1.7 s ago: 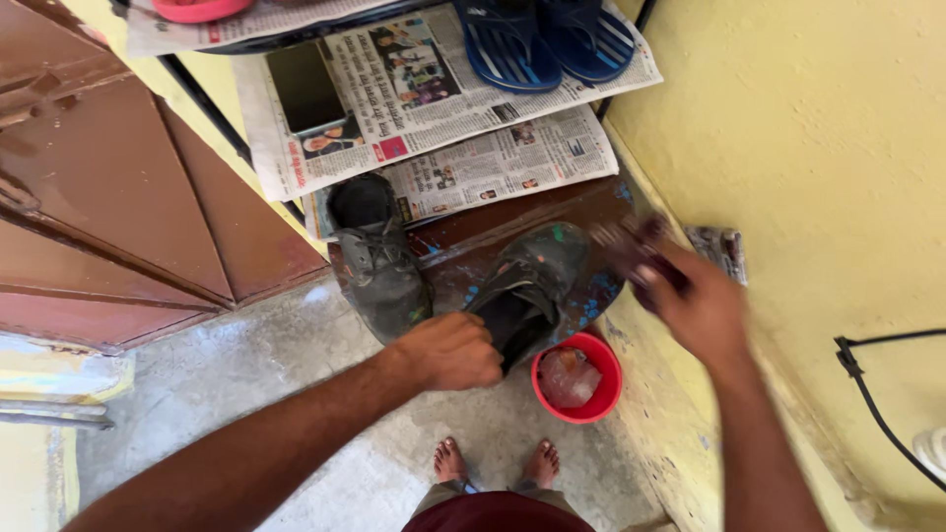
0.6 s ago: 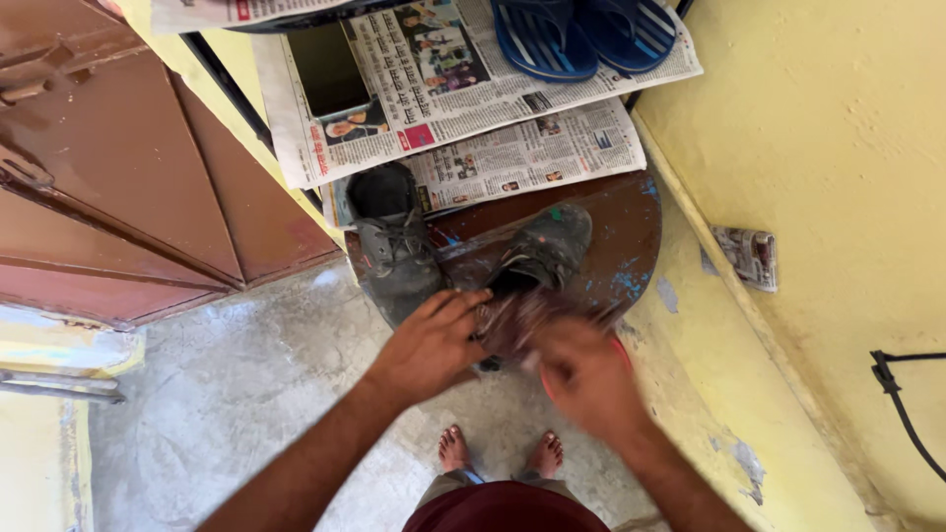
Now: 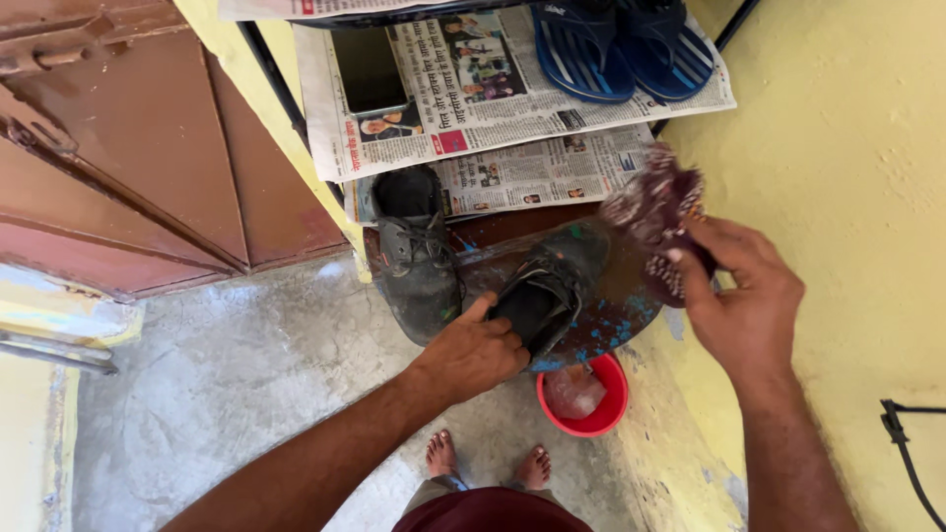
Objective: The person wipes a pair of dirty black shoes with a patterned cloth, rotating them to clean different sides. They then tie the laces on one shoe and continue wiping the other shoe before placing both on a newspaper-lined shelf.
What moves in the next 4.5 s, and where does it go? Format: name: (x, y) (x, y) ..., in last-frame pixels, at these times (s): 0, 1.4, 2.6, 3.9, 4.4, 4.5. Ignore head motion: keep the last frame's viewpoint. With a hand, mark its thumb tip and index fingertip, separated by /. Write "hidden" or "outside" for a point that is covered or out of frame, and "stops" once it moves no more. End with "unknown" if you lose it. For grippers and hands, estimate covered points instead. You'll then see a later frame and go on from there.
black lace-up shoe: (550, 288) (563, 316) (563, 316) (570, 312) (586, 341) (608, 347)
black lace-up shoe: (415, 254) (369, 266) (672, 415) (660, 378) (658, 442) (656, 453)
maroon patterned cloth: (661, 219) (542, 259) stops
left hand: (504, 360)/(504, 364) (406, 390)/(400, 388) (734, 318)/(710, 307) (577, 377)/(563, 364) (577, 391)/(577, 388) (581, 404)/(581, 397)
right hand: (675, 256)/(683, 222) (374, 259)/(386, 231) (685, 492)/(736, 480) (603, 383)/(620, 356) (658, 397)/(654, 327) (699, 366)/(693, 308)

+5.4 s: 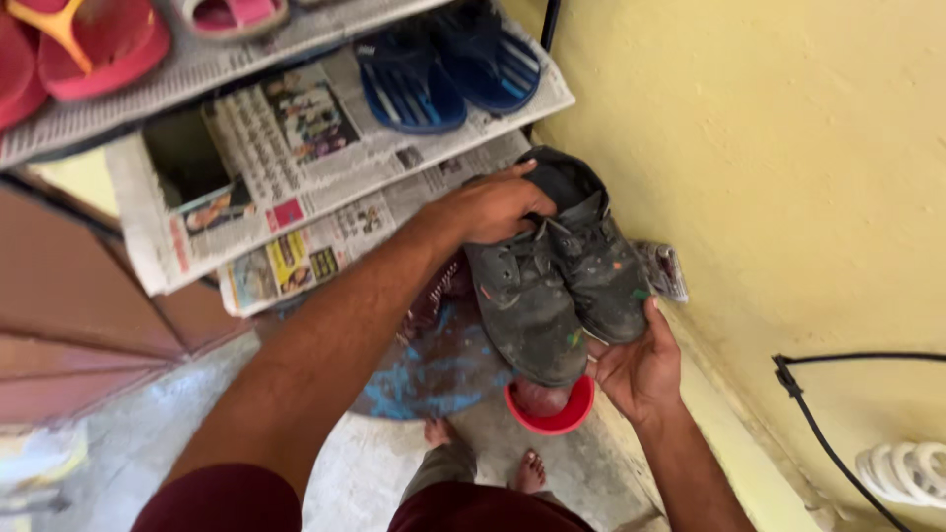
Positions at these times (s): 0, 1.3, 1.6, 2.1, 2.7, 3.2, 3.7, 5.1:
black lace-up shoe: (594, 251) (560, 196) (559, 197) (549, 190) (546, 165) (528, 153) (526, 148) (508, 131)
black lace-up shoe: (523, 303) (498, 235) (498, 224) (498, 224) (498, 224) (498, 224) (498, 224) (455, 178)
left hand: (529, 235)/(545, 232) (443, 200)/(437, 181) (415, 229)/(411, 218) (438, 225)/(424, 192) (440, 226)/(430, 191) (439, 228)/(430, 194) (440, 226)/(429, 194) (440, 229)/(424, 189)
right hand: (654, 300)/(606, 283) (606, 224)/(563, 219) (602, 221)/(573, 249) (552, 250)/(591, 182) (547, 217)/(585, 155) (518, 168)/(541, 117) (521, 166)/(538, 123) (438, 198)/(480, 132)

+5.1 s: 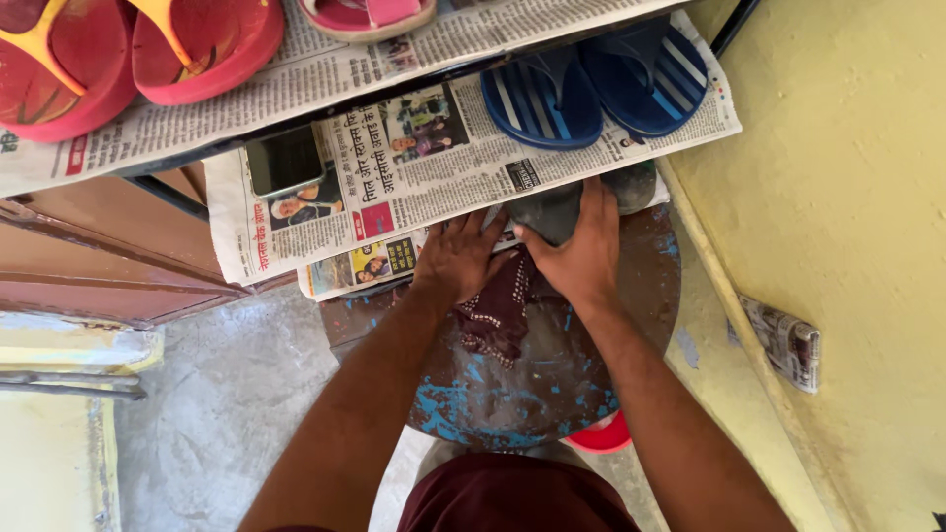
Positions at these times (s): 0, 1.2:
left hand: (513, 257)/(503, 206) (500, 253)/(478, 199)
right hand: (520, 229)/(589, 167) (496, 276)/(554, 208)

